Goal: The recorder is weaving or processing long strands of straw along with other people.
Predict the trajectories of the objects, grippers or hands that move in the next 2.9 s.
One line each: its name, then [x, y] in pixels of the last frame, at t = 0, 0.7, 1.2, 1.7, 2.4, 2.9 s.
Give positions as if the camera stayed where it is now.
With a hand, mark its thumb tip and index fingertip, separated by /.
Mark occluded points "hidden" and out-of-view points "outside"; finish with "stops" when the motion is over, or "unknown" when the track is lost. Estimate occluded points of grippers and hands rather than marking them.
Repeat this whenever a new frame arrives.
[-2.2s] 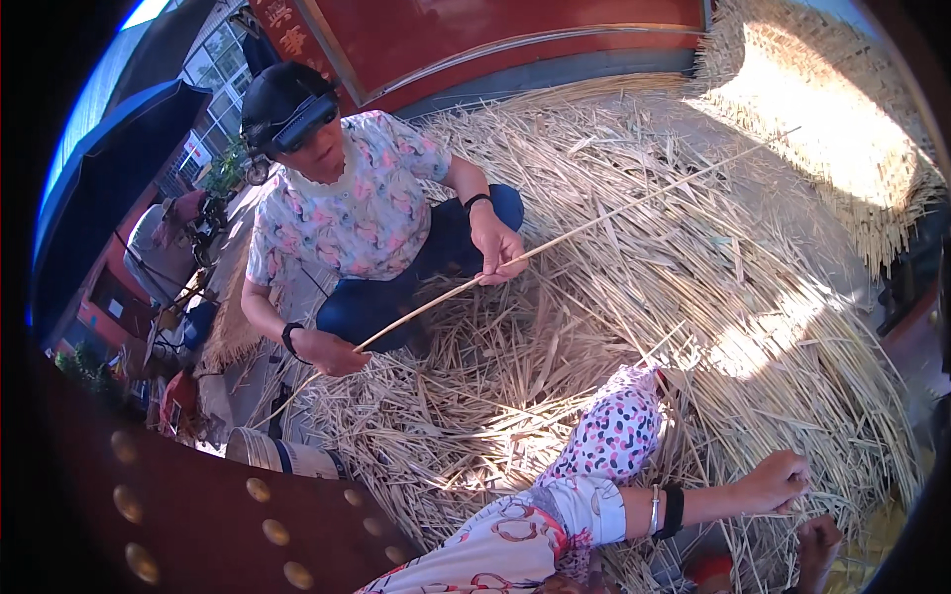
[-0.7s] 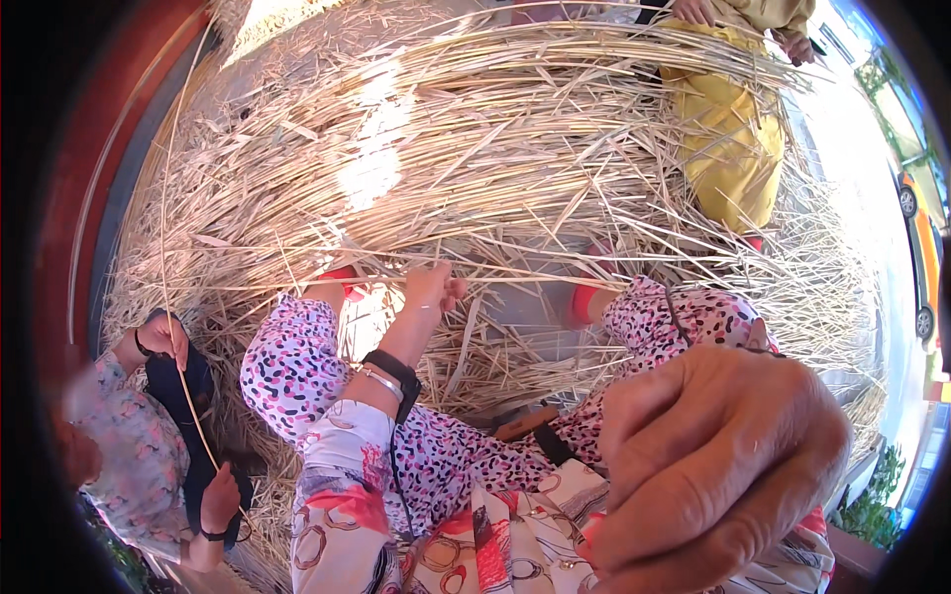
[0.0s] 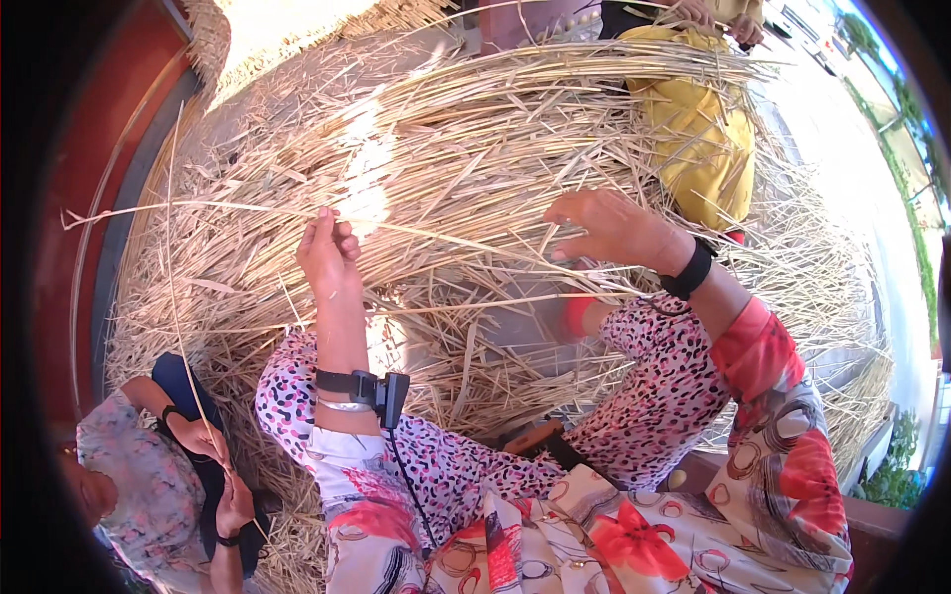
long dry reed stalk: [357, 223] [428, 192] [418, 195] [472, 204] [505, 210] [453, 216]
left hand: [316, 206]/[327, 216] [414, 186]/[425, 201] [406, 189]/[417, 207] [453, 193]/[469, 202] [488, 217]/[501, 229] [409, 231]/[433, 239]
right hand: [554, 247]/[549, 215] [507, 214]/[502, 212] [530, 207]/[528, 207] [532, 211]/[531, 202] [584, 215]/[592, 224] [547, 206]/[546, 200]

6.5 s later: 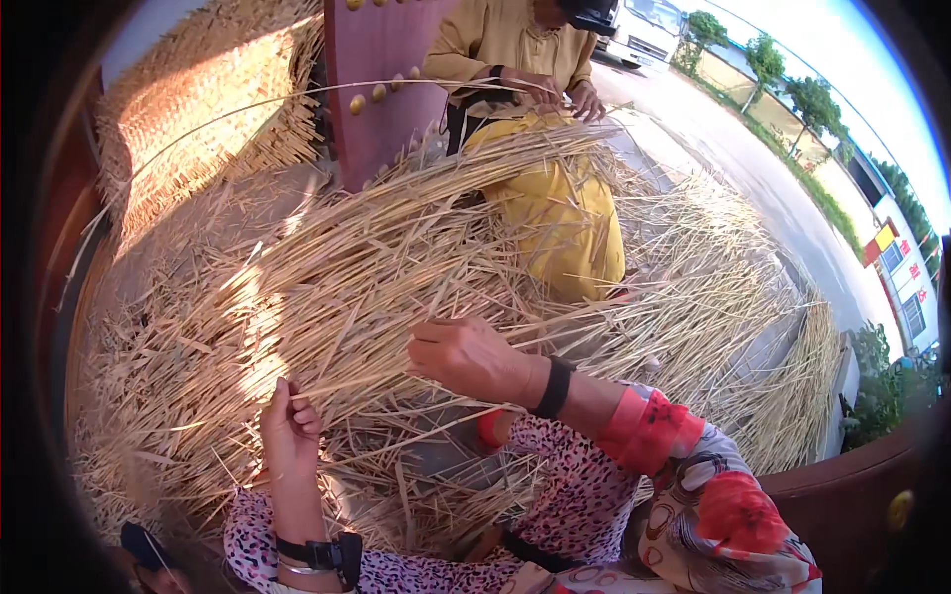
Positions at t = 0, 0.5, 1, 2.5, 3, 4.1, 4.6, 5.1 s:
long dry reed stalk: [349, 383] [313, 378] [335, 362] [360, 371] [357, 381] [342, 368] [384, 381] [355, 386]
left hand: [268, 380]/[285, 387] [244, 394]/[254, 401] [303, 364]/[309, 379] [331, 369]/[345, 370] [331, 371]/[343, 387] [286, 376]/[297, 378] [357, 380]/[366, 384] [342, 374]/[349, 385]
right hand: [414, 369]/[423, 360] [487, 328]/[496, 318] [499, 321]/[501, 313] [432, 357]/[437, 343] [423, 375]/[430, 365] [500, 283]/[516, 288] [417, 381]/[430, 369] [414, 379]/[418, 368]

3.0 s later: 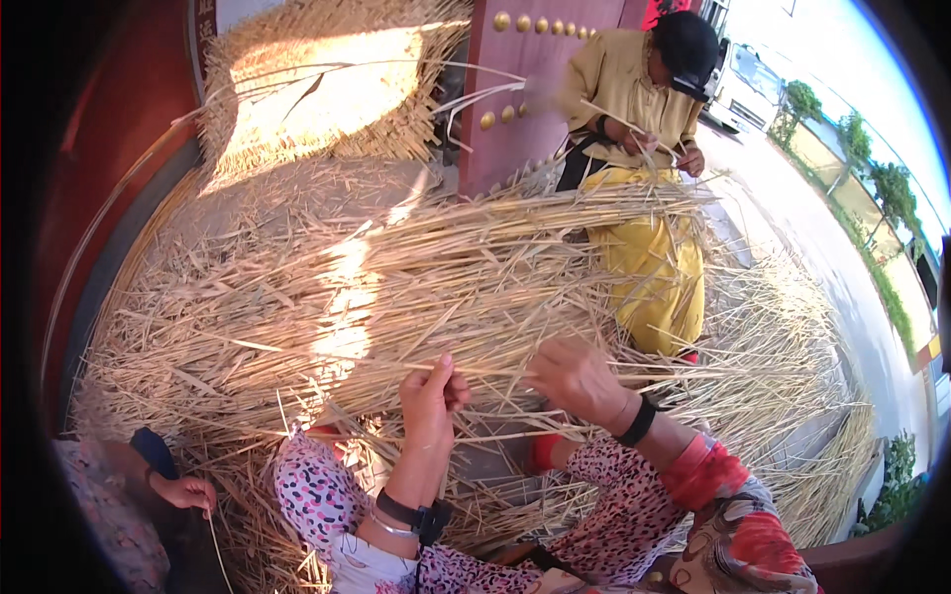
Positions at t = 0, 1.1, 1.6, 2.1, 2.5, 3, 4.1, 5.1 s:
long dry reed stalk: [464, 370] [449, 356] [487, 377] [460, 374] [463, 376] [470, 366] [458, 340] [469, 368]
left hand: [440, 356]/[445, 373] [390, 349]/[398, 353] [463, 369]/[470, 375] [448, 361]/[451, 373] [448, 366]/[452, 378] [452, 353]/[461, 368] [428, 344]/[439, 356] [468, 361]/[478, 375]
right hand: [527, 380]/[536, 372] [606, 318]/[616, 326] [518, 384]/[529, 377] [517, 381]/[525, 372] [570, 314]/[578, 315] [562, 363]/[569, 365] [609, 314]/[615, 328] [531, 376]/[535, 372]

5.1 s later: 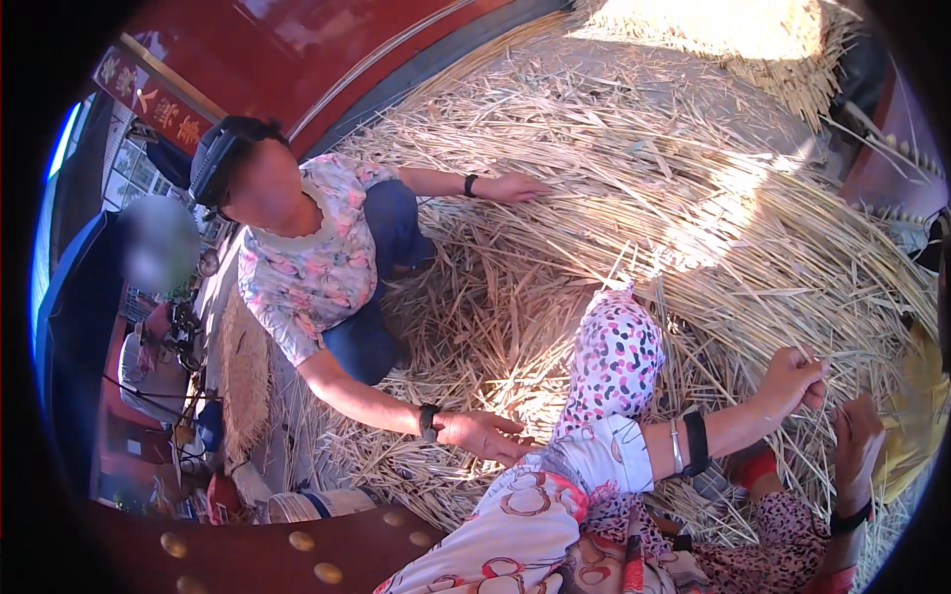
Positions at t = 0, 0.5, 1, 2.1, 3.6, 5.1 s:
long dry reed stalk: [813, 364] [822, 366] [812, 362] [818, 368] [801, 379] [785, 345]
left hand: [821, 359]/[815, 377] [822, 354]/[817, 372] [807, 348]/[802, 370] [812, 355]/[807, 372] [801, 350]/[792, 366] [783, 327]/[778, 336]

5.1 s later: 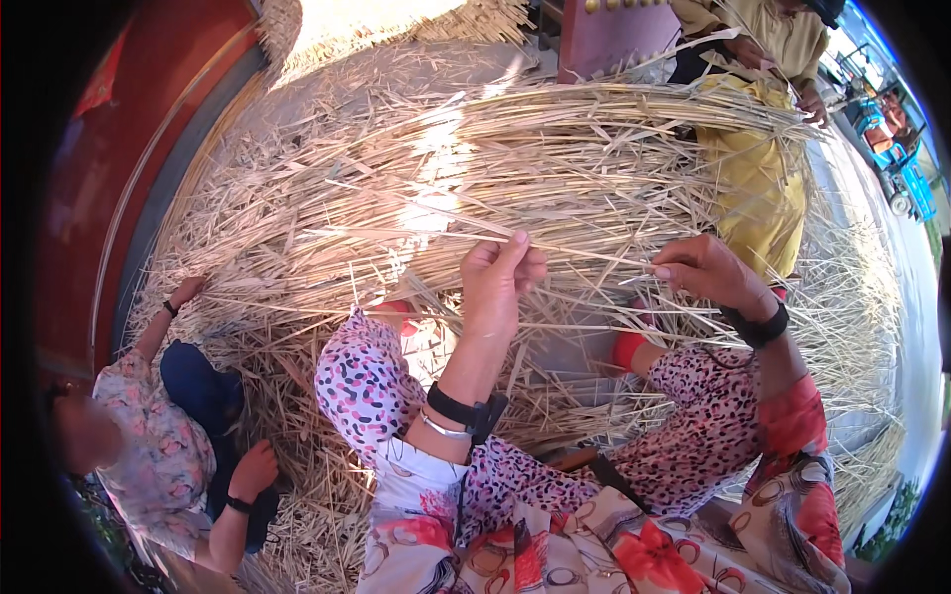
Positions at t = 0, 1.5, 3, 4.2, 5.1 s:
long dry reed stalk: [528, 247] [559, 263] [485, 243] [521, 315] hidden
left hand: [513, 234]/[516, 245] [581, 259]/[585, 270] [402, 234]/[415, 240] [518, 338]/[517, 336] unknown
right hand: [655, 273]/[654, 277] [622, 269]/[630, 270] [741, 202]/[751, 217] [650, 272]/[651, 258] [684, 232]/[682, 218]

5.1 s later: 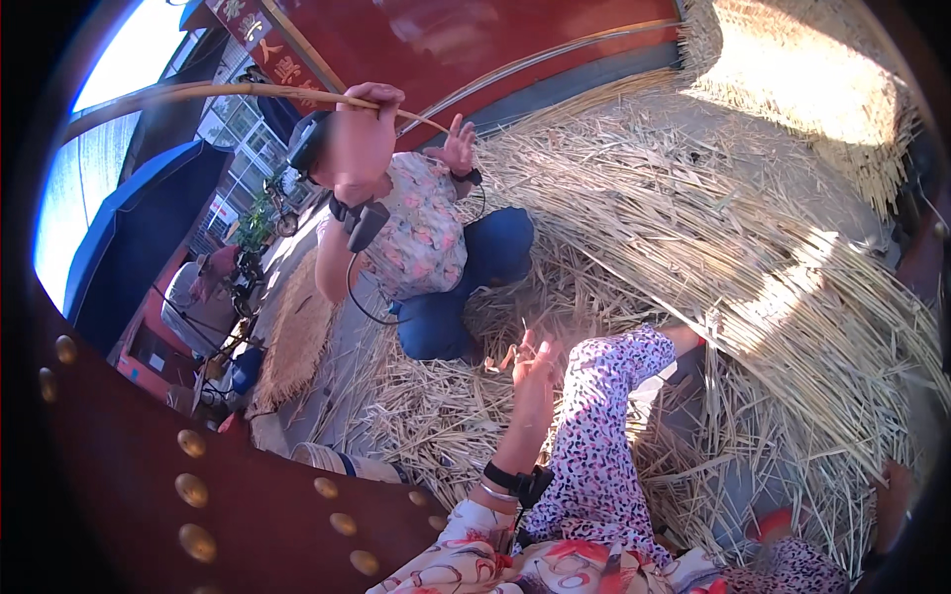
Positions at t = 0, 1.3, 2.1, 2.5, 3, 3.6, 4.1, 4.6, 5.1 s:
left hand: [372, 100]/[363, 90] [604, 349]/[613, 347] [482, 377]/[487, 383] [489, 388]/[488, 394] [527, 396]/[529, 400] [459, 417]/[450, 426] [425, 430]/[422, 438] stops
right hand: [875, 482]/[883, 469] [875, 517]/[877, 520] [871, 510]/[877, 505] [871, 507]/[873, 506] [871, 507]/[877, 500] [861, 499]/[868, 488] [867, 495]/[872, 496] stops

